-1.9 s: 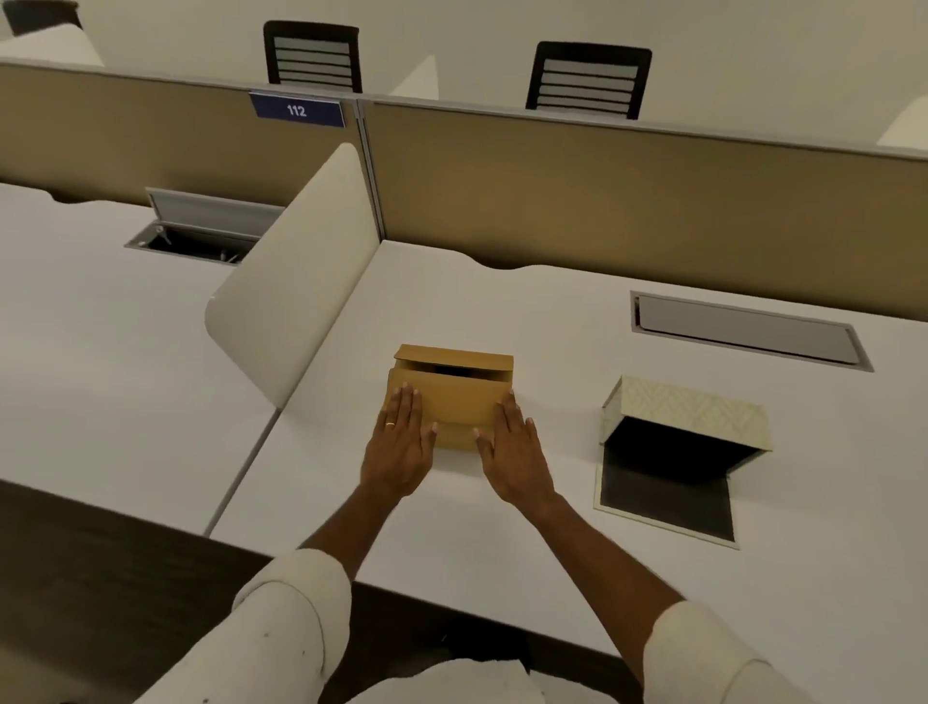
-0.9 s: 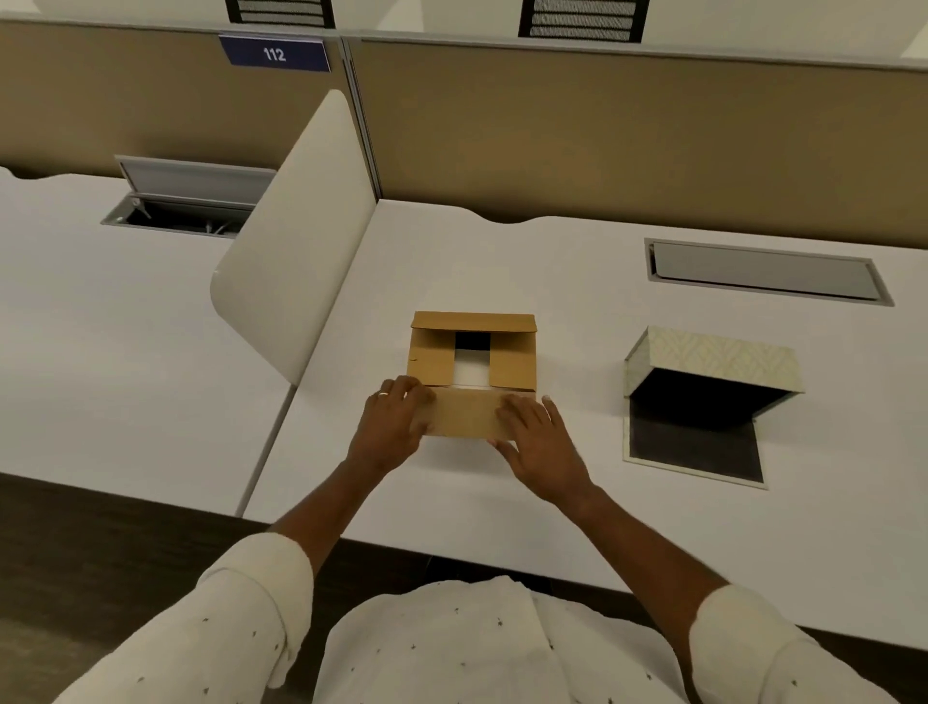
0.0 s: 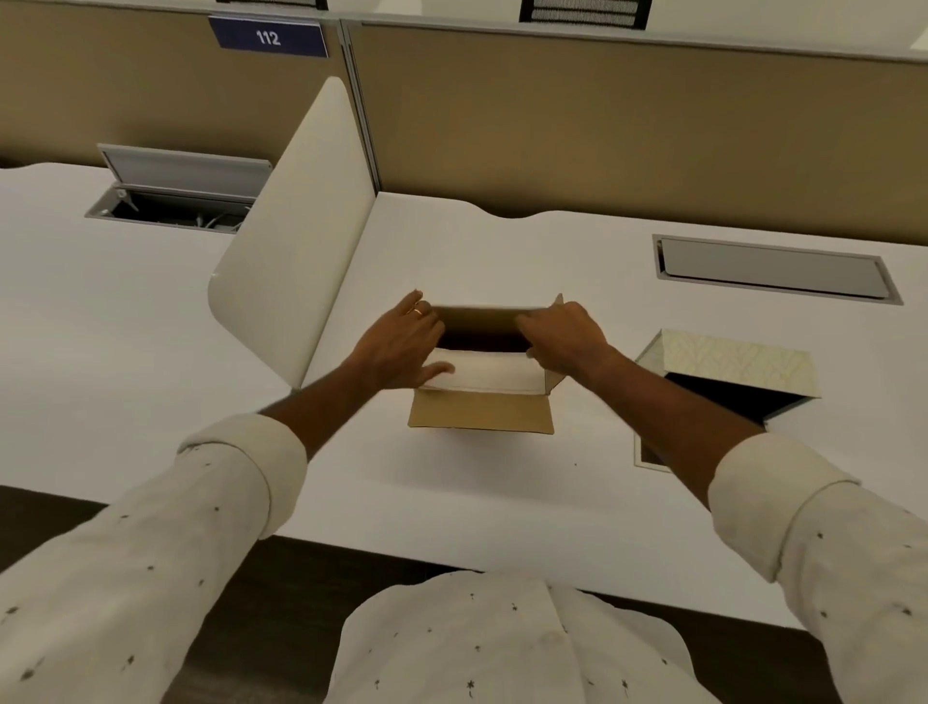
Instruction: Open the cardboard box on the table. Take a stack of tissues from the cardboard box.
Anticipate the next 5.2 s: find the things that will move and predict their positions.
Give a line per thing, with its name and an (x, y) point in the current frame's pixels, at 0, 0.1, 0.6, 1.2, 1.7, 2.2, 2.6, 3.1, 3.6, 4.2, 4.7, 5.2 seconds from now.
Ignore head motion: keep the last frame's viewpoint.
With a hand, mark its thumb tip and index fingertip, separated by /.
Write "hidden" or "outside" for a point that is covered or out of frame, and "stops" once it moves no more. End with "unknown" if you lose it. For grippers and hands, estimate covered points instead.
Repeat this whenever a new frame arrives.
stack of white tissues: (486, 372) (486, 372) (486, 372) (486, 372) (486, 377) (482, 386) (486, 391) (481, 385) (463, 376) (464, 359) (477, 344) (482, 340)
left hand: (454, 367)/(425, 336) (439, 367)/(431, 336) (437, 405)/(457, 309) (459, 361)/(461, 307) (471, 396)/(463, 363) (467, 401)/(465, 373) (476, 408)/(471, 378) (469, 398)/(483, 361) (431, 403)/(456, 333) (427, 387)/(429, 334) (424, 349)/(424, 319) (435, 309)/(429, 320)
right hand: (536, 351)/(537, 331) (545, 369)/(521, 306) (525, 400)/(506, 307) (488, 349)/(504, 351) (496, 390)/(498, 366) (498, 398)/(498, 383) (500, 406)/(496, 385) (493, 411)/(477, 364) (489, 408)/(478, 345) (500, 395)/(495, 332) (507, 359)/(537, 286) (550, 289)/(517, 317)

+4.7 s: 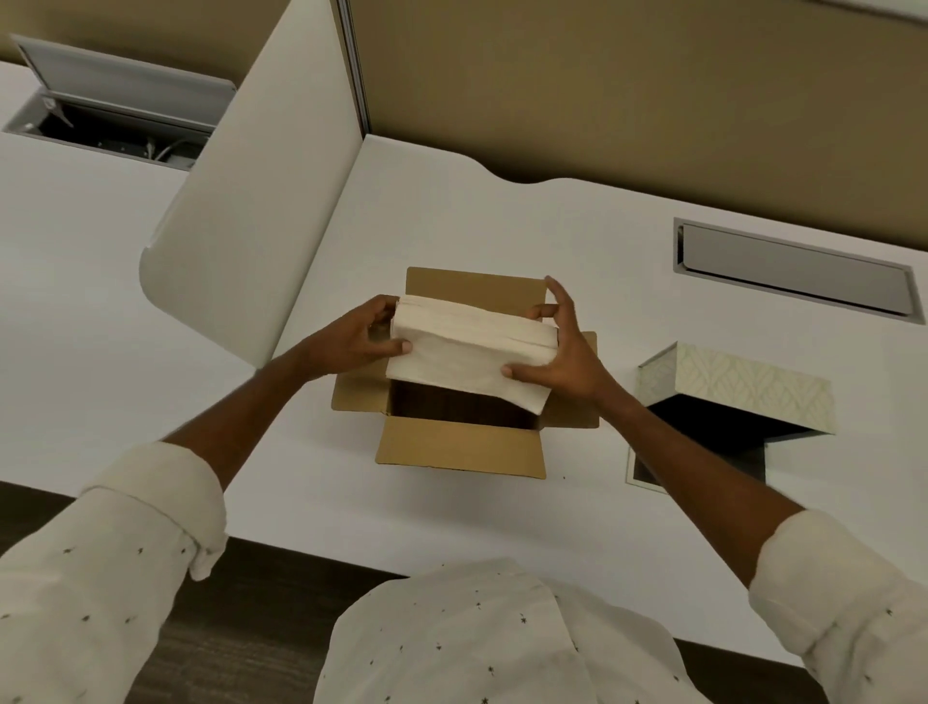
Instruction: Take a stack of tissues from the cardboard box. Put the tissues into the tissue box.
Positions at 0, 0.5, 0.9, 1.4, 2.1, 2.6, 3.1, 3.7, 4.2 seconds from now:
stack of white tissues: (470, 351) (478, 354) (496, 387) (674, 519) (732, 456) (729, 452) stops
left hand: (408, 349)/(410, 310) (423, 314)/(415, 314) (436, 346)/(438, 357) (618, 450)/(586, 419) (700, 434)/(676, 432) (677, 422)/(646, 422) stops
right hand: (503, 369)/(546, 283) (564, 298)/(519, 322) (546, 377)/(554, 354) (724, 532)/(696, 516) (762, 451)/(760, 441) (778, 451)/(769, 443) stops

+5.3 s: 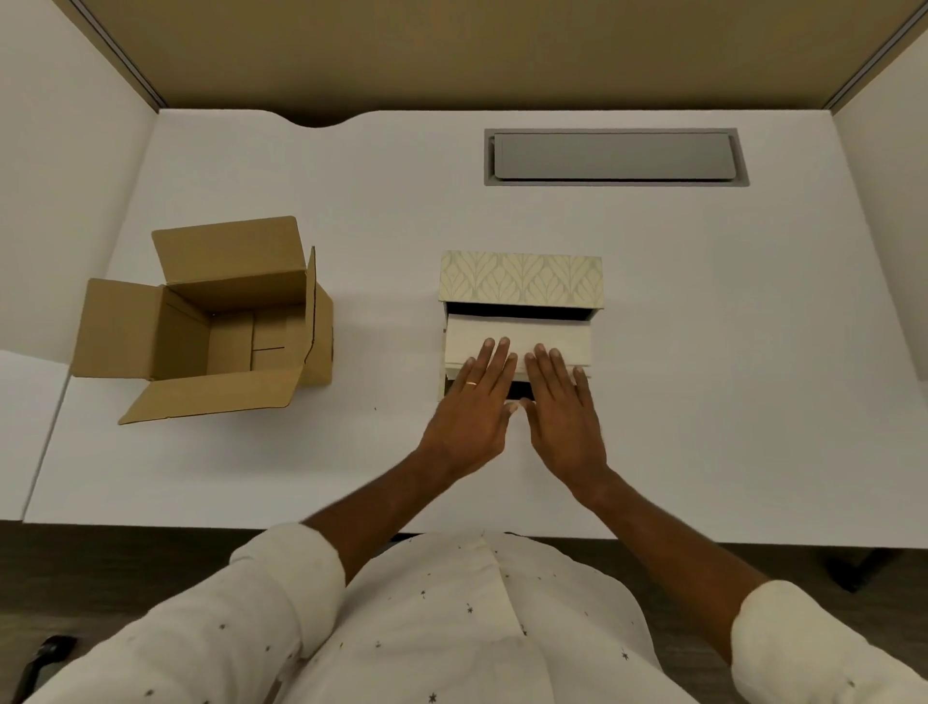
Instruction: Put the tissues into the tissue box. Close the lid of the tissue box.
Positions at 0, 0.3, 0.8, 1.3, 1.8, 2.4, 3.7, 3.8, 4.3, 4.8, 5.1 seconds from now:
stack of white tissues: (518, 347) (517, 354) (526, 361) (528, 364) (522, 374) stops
cream patterned tissue box: (521, 308) (521, 308) (521, 308) (521, 308) (518, 308) (515, 332) (518, 343) (519, 344) (519, 355) (518, 361) (520, 353)
left hand: (516, 402)/(511, 353) (517, 398)/(510, 330) (506, 392)/(506, 315) (516, 401)/(513, 338) (527, 414)/(524, 363) (510, 425)/(515, 368) (467, 379)/(484, 315) (465, 380)/(484, 318) (442, 394)/(482, 351) (478, 404)/(468, 353) (472, 405)/(461, 359)
right hand: (526, 398)/(536, 357) (530, 404)/(538, 364) (555, 386)/(551, 349) (553, 379)/(555, 347) (519, 303)/(531, 247) (518, 342)/(526, 281) (542, 388)/(531, 326) (541, 383)/(531, 326) (538, 395)/(534, 347) (540, 394)/(551, 348) (558, 397)/(578, 360)

